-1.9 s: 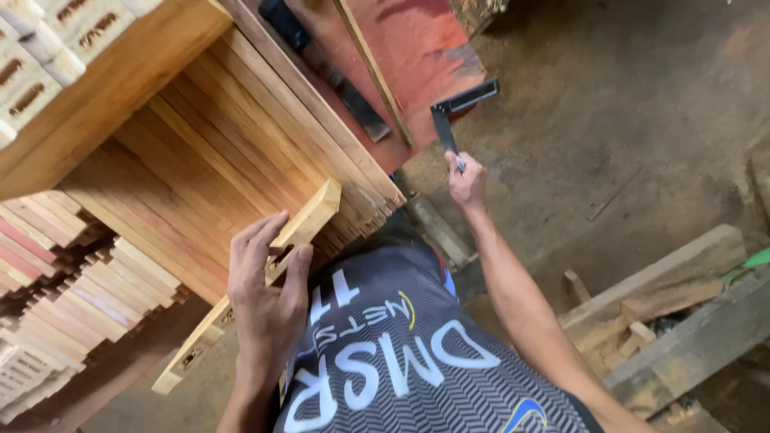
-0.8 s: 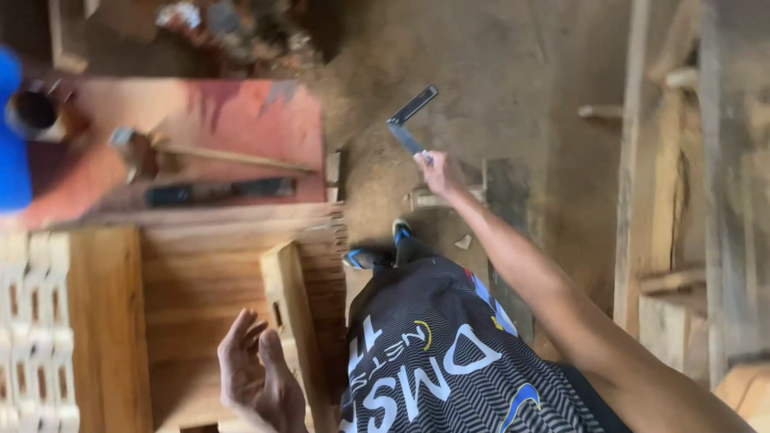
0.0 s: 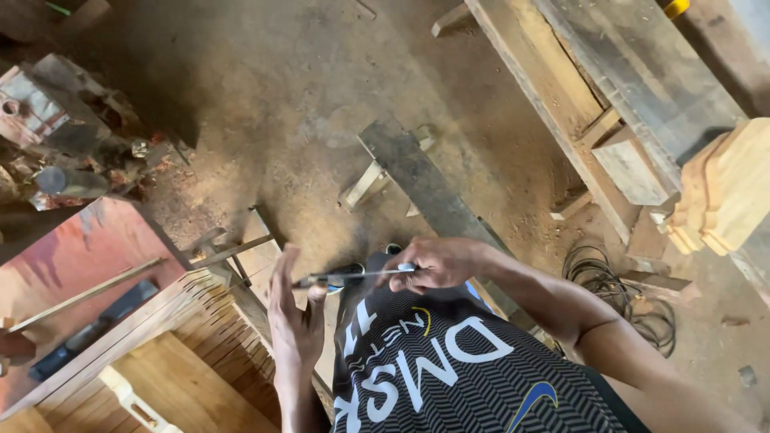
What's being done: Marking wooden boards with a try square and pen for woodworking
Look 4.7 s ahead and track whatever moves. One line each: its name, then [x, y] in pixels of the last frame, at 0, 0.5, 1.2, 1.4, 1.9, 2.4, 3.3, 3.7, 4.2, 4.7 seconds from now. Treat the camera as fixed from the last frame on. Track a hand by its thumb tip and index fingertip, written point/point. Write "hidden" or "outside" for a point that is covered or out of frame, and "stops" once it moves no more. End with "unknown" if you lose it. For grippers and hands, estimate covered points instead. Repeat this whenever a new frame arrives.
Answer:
try square with black handle: [334, 278] [296, 283] [186, 332] [131, 387] outside [108, 406] [62, 422] [69, 416] [73, 413] [76, 410]
light blue pen: [405, 267] [428, 255] [268, 284] [210, 320] [151, 377] [156, 338] [33, 345] [33, 385] [34, 402] [32, 403]
wooden board with three mortise slots: [255, 319] [255, 319] [255, 319] [255, 319] [255, 319] [255, 319] outside outside outside outside
left hand: [319, 289]/[294, 250] [258, 315]/[283, 313] [149, 382]/[185, 372] [116, 426]/[146, 403] outside outside outside outside [95, 431]/outside [97, 430]/outside
right hand: [396, 291]/[380, 291] [410, 270]/[412, 271] [259, 294]/[254, 302] [193, 342]/[197, 346] [151, 392]/[151, 396] [158, 357]/[161, 341] [32, 360]/[66, 351] [25, 392]/[40, 377] [38, 409]/[40, 405] [36, 410]/[38, 407]

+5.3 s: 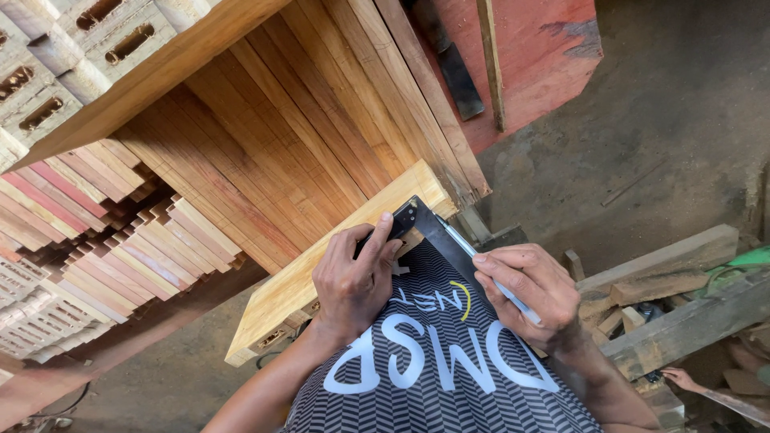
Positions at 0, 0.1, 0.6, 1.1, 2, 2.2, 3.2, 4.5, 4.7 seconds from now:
try square with black handle: [431, 227] [431, 228] [431, 229] [427, 232] [556, 338] [580, 331] [572, 310] [565, 282] [558, 289]
light blue pen: [490, 272] [491, 274] [501, 282] [482, 274] [550, 392] [569, 362] [569, 334] [569, 305] [564, 311]
wooden board with three mortise slots: [325, 265] [325, 265] [328, 266] [320, 276] [314, 354] [321, 356] [348, 291] [335, 335] [335, 350]
left hand: [396, 238]/[391, 217] [394, 239]/[391, 217] [395, 241]/[391, 218] [394, 242]/[390, 222] [488, 376]/[505, 366] [377, 311]/[339, 294] [327, 272]/[321, 249] [330, 346]/[336, 345] [344, 349]/[351, 350]
right hand: [482, 272]/[475, 265] [482, 274]/[476, 268] [494, 284]/[487, 281] [472, 280]/[468, 273] [507, 375]/[509, 326] [534, 338]/[544, 316] [532, 317]/[544, 316] [531, 283]/[543, 292] [527, 291]/[540, 297]

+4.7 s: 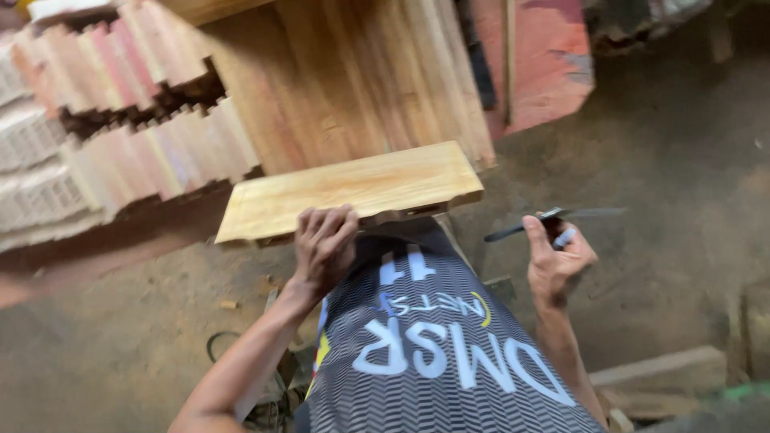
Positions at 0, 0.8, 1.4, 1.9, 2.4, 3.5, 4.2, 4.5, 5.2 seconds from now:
try square with black handle: [559, 214] [547, 222] [558, 223] [567, 224] [565, 223] [480, 140] [443, 82] [443, 78] [448, 74]
light blue pen: [563, 238] [555, 243] [560, 246] [560, 252] [558, 249] [501, 158] [499, 153] [529, 113] [485, 78]
wooden board with three mortise slots: [349, 194] [347, 171] [343, 165] [345, 146] [352, 153] [366, 169] stops
left hand: [349, 223]/[357, 220] [329, 181]/[332, 160] [364, 175]/[350, 143] [363, 146]/[350, 117] [364, 143]/[354, 122] [452, 155]/[459, 143] [415, 71]/[413, 60] [420, 74]/[415, 58] [425, 70]/[421, 52]
right hand: [530, 217]/[541, 225] [519, 224]/[529, 231] [528, 229]/[538, 226] [528, 232]/[539, 227] [525, 227]/[536, 224] [469, 142]/[473, 152] [483, 148]/[488, 147] [544, 102]/[523, 111] [488, 83]/[483, 77]

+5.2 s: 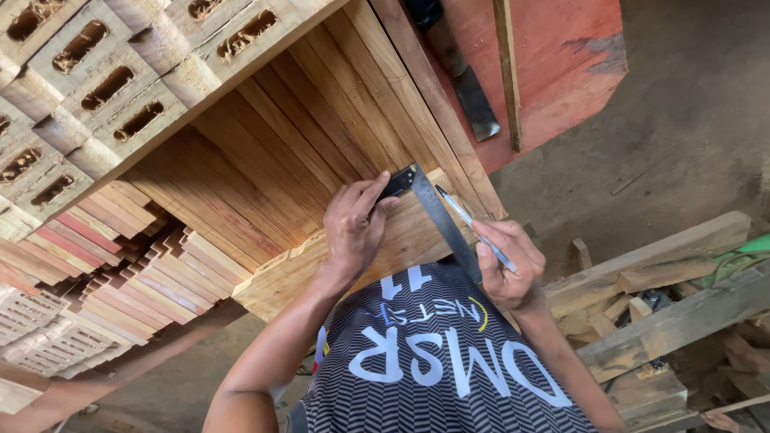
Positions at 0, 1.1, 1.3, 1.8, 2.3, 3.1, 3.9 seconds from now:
try square with black handle: [428, 198] [428, 199] [428, 199] [429, 199] [428, 200] [428, 203] [574, 304]
light blue pen: [476, 229] [473, 228] [473, 229] [474, 229] [479, 236] [541, 291] [573, 326]
wooden board with three mortise slots: [361, 245] [361, 245] [361, 245] [361, 245] [361, 245] [361, 245] [352, 225]
left hand: [399, 197]/[389, 174] [399, 197]/[388, 176] [398, 197]/[388, 176] [400, 198]/[389, 176] [401, 199]/[388, 178] [399, 213]/[385, 190] [371, 317]/[316, 271]
right hand: [482, 240]/[474, 224] [479, 242]/[470, 225] [478, 241]/[469, 226] [478, 241]/[469, 224] [482, 247]/[472, 231] [537, 294]/[519, 284] [552, 307]/[556, 318]

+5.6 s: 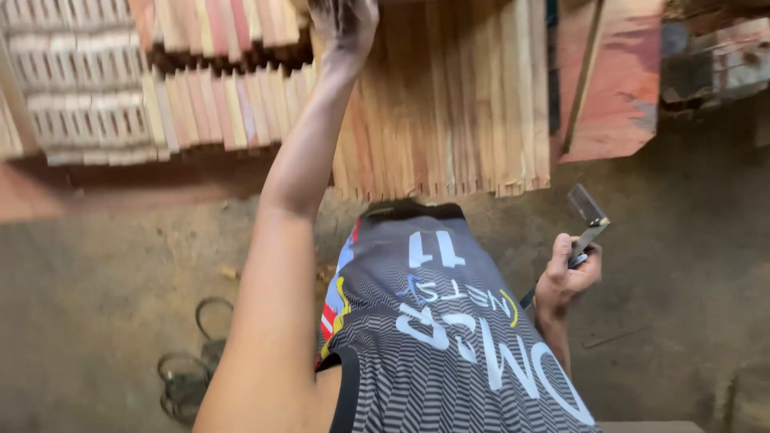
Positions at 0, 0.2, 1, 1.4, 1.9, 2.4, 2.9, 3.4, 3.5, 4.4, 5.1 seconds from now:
try square with black handle: [593, 230] [580, 225] [397, 173] [290, 152] [274, 157] [280, 159] [357, 195] [529, 279] [540, 286] [543, 199] [530, 164]
light blue pen: [579, 259] [568, 253] [391, 203] [288, 185] [273, 191] [279, 191] [351, 228] [512, 308] [524, 317] [553, 237] [554, 242]
wooden board with three mortise slots: outside outside outside outside outside outside outside [348, 135] [372, 138] [372, 153] [372, 153]
right hand: [568, 238]/[565, 248] [558, 234]/[560, 241] [378, 181]/[387, 184] [278, 161]/[284, 177] [260, 166]/[268, 179] [263, 167]/[274, 173] [338, 204]/[346, 203] [512, 279]/[504, 272] [525, 287]/[518, 280] [531, 208]/[505, 219] [533, 227]/[519, 230]

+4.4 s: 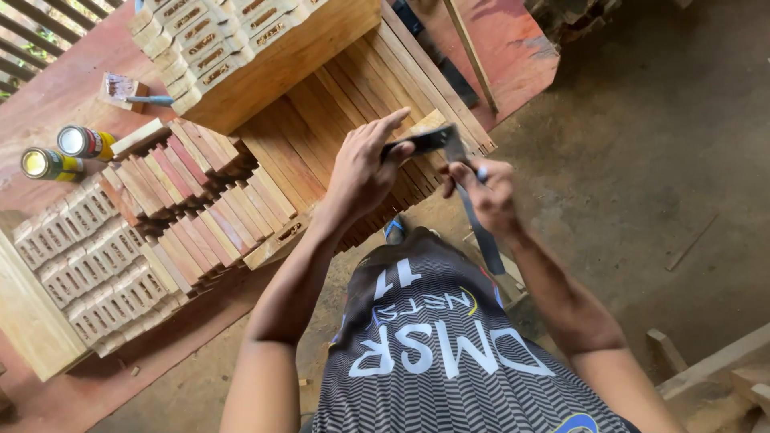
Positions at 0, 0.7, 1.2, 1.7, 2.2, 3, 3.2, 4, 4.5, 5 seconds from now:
try square with black handle: [455, 150] [441, 133] [443, 128] [442, 124] [441, 125] [439, 129] [437, 131] [436, 129] [436, 123] [532, 151]
light blue pen: [481, 174] [502, 180] [504, 177] [504, 176] [505, 178] [534, 119] [489, 109] [478, 127] [548, 123] [577, 185]
left hand: [409, 146]/[404, 115] [412, 124]/[403, 113] [413, 122]/[408, 108] [412, 119]/[405, 106] [412, 120]/[406, 107] [409, 123]/[405, 109] [407, 124]/[402, 109] [408, 122]/[402, 110] [406, 119]/[396, 118] [430, 161]/[426, 161]
right hand: [449, 163]/[437, 184] [477, 178]/[468, 187] [481, 174]/[470, 180] [479, 173]/[471, 180] [481, 175]/[472, 181] [541, 111]/[522, 118] [499, 119]/[485, 105] [484, 135]/[473, 126] [537, 120]/[527, 128] [544, 182]/[549, 191]

